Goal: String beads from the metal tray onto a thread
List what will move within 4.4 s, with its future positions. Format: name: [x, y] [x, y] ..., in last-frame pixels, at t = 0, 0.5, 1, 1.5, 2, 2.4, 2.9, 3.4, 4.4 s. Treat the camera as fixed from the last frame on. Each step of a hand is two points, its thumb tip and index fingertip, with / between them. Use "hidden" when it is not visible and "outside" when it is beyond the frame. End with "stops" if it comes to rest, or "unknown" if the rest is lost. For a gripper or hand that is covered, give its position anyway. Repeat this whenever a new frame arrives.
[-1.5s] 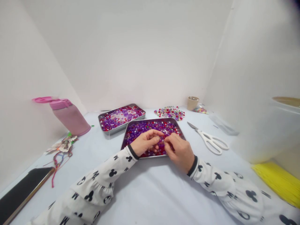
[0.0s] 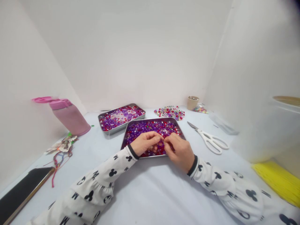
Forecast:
thin clear beading thread: [164, 140] [164, 140] [163, 141] [162, 138] [161, 137] [162, 138] [164, 132] [161, 135] [168, 140]
left hand: [162, 138]/[163, 141] [162, 138]/[163, 141] [163, 138]/[160, 141] [164, 140]/[160, 140] [163, 140]/[161, 141] [161, 137]/[159, 141] [154, 131]/[154, 136] [159, 135]/[158, 139] [171, 152]/[171, 152]
right hand: [167, 144]/[165, 146] [167, 143]/[165, 146] [166, 144]/[164, 147] [166, 143]/[161, 138] [165, 145]/[160, 139] [167, 145]/[163, 141] [177, 132]/[174, 133] [168, 140]/[165, 137] [171, 140]/[169, 141]

